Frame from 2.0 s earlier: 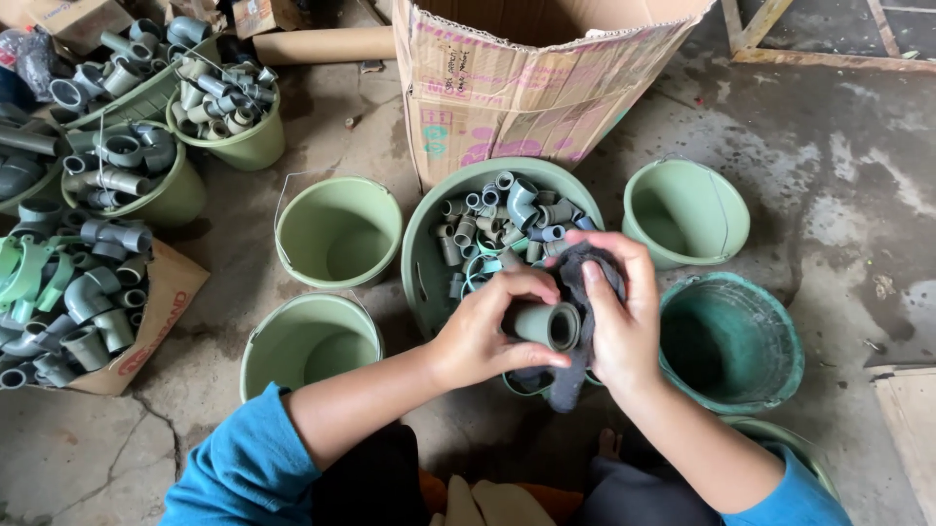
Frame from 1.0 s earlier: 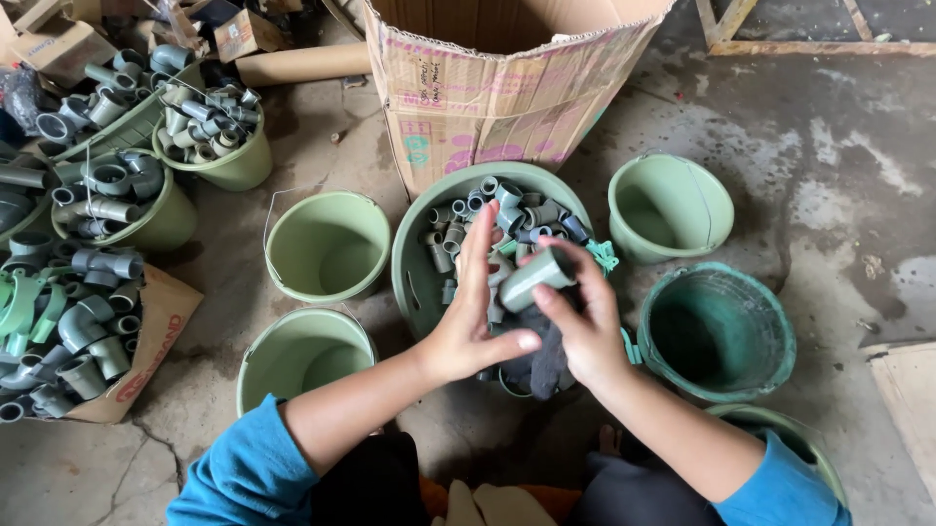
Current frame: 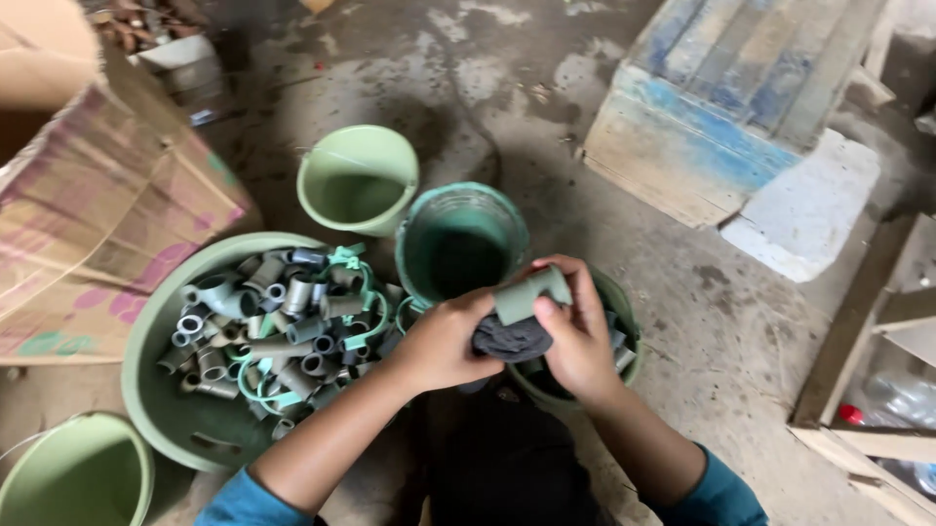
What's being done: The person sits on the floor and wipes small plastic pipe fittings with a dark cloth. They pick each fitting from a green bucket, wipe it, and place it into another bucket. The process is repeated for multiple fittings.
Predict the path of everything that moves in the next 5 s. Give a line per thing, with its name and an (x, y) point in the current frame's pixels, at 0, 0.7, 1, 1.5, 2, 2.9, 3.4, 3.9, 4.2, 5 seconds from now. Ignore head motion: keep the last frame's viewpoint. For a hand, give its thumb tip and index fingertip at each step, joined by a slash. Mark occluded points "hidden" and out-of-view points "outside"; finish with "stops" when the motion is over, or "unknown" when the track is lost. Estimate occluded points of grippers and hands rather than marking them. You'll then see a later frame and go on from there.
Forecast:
dark grey cloth with lime patch: (510, 338) (555, 337) (556, 325) (551, 309) (358, 317) (198, 456) (220, 451) (238, 426) (228, 416) (245, 363)
grey-green pipe coupling: (531, 295) (620, 297) (598, 299) hidden hidden hidden hidden hidden hidden hidden
left hand: (507, 356)/(503, 310) (566, 346)/(545, 307) (566, 346)/(532, 317) (565, 333)/(540, 302) (363, 344)/(320, 310) (107, 461)/(120, 458) (115, 441)/(136, 428) (117, 442)/(134, 430) (176, 385)/(137, 390) (299, 387)/(279, 364)
right hand: (540, 296)/(540, 262) (602, 305)/(629, 284) (585, 309)/(607, 290) (576, 291)/(583, 269) (372, 312)/(369, 286) (209, 433)/(191, 403) (253, 401)/(240, 398) (223, 335)/(212, 354) (177, 357)/(156, 394) (203, 286)/(187, 323)

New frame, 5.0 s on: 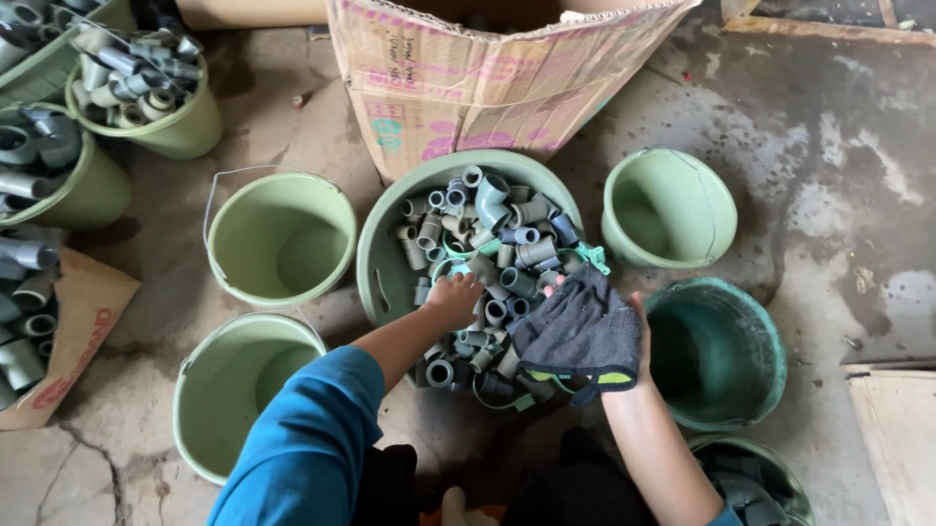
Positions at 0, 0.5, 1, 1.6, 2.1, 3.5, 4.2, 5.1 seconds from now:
dark grey cloth with lime patch: (578, 333) (582, 329) (568, 386) (560, 462) (541, 399) (514, 431) (522, 469) (548, 444)
grey-beige pipe coupling: hidden hidden (493, 354) (518, 456) (545, 357) hidden hidden hidden
left hand: (476, 319)/(477, 287) (477, 337)/(480, 295) (494, 397)/(497, 306) (516, 521)/(519, 429) (480, 487)/(502, 390) (497, 408)/(485, 395) (494, 484)/(501, 431) (513, 465)/(489, 414)
right hand: (623, 251)/(558, 252) (632, 244)/(566, 247) (629, 277)/(544, 282) (609, 359)/(517, 356) (482, 411)/(504, 359) (480, 462)/(506, 387) (486, 496)/(482, 442) (513, 480)/(506, 421)

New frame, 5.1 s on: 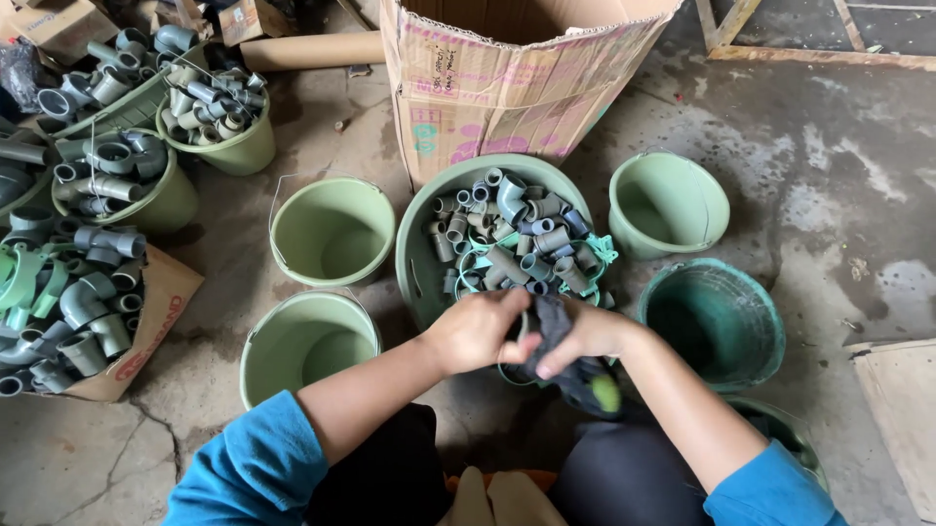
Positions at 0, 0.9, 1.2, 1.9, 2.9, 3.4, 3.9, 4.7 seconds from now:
dark grey cloth with lime patch: (567, 351) (590, 279) (601, 277) (570, 313) (587, 314) (582, 300) (577, 321) (568, 340)
grey-beige pipe coupling: hidden (549, 263) (545, 274) (521, 278) (530, 288) (497, 292) (538, 312) (535, 309)
left hand: (541, 343)/(519, 316) (540, 307)/(544, 291) (541, 301)/(537, 265) (510, 302)/(522, 263) (506, 257)/(517, 270) (490, 255)/(493, 307) (530, 282)/(530, 330) (536, 312)/(553, 261)
right hand: (540, 377)/(532, 338) (563, 258)/(578, 254) (581, 254)/(589, 251) (541, 310)/(549, 288) (537, 312)/(568, 294) (561, 330)/(577, 263) (527, 318)/(535, 262) (541, 280)/(536, 283)

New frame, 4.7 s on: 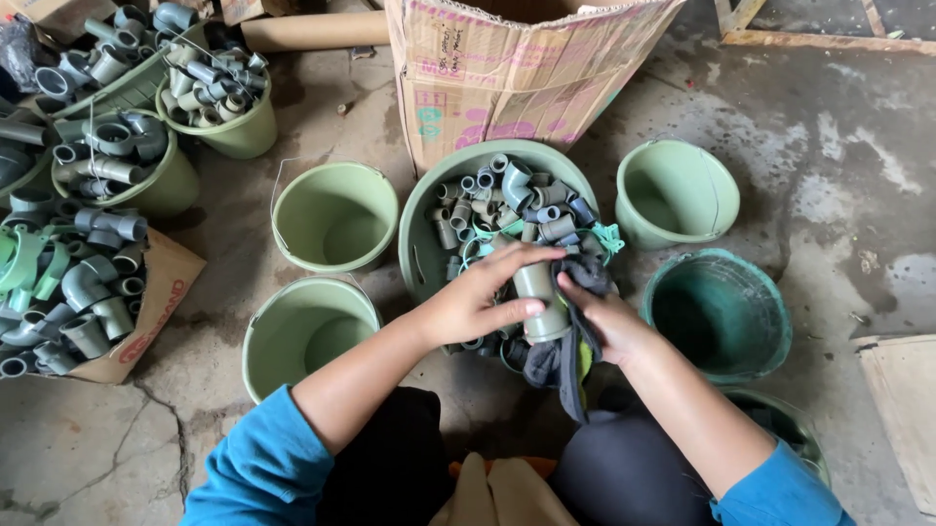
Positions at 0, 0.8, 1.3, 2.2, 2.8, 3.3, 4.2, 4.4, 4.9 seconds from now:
dark grey cloth with lime patch: (573, 333) (572, 309) (586, 279) (575, 299) (571, 300) (556, 315) (586, 329) (588, 318) (591, 287)
grey-beige pipe coupling: (540, 301) (529, 284) (526, 321) (531, 268) (531, 270) (500, 295) (532, 281) (538, 286) (516, 243)
left hand: (542, 305)/(560, 252) (530, 300)/(512, 270) (535, 288)/(498, 320) (529, 273)/(513, 250) (541, 289)/(544, 248) (505, 266)/(508, 324) (524, 302)/(533, 286) (548, 306)/(546, 305) (488, 227)/(506, 224)
right hand: (547, 271)/(541, 274) (522, 324)/(537, 274) (571, 294)/(564, 264) (532, 279)/(548, 270) (544, 270)/(556, 267) (549, 299)/(541, 288) (558, 309)/(561, 295) (559, 291)/(563, 283) (566, 284)/(574, 264)

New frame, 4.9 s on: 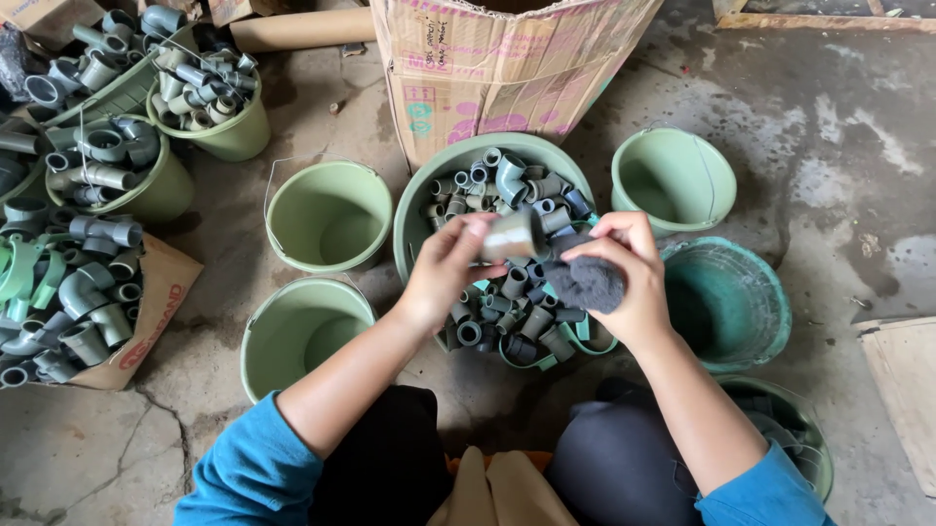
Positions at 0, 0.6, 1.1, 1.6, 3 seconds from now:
dark grey cloth with lime patch: (585, 279) (530, 321) (653, 316) (803, 423) (765, 404)
grey-beige pipe coupling: (509, 237) (531, 257) (694, 265) (922, 463) (803, 464)
left hand: (480, 222)/(499, 218) (499, 232)/(515, 256) (659, 351)/(667, 266) (831, 427)/(816, 375) (788, 380)/(766, 365)
right hand: (561, 277)/(568, 256) (535, 271)/(542, 220) (696, 303)/(742, 281) (887, 484)/outside (797, 464)/(812, 453)

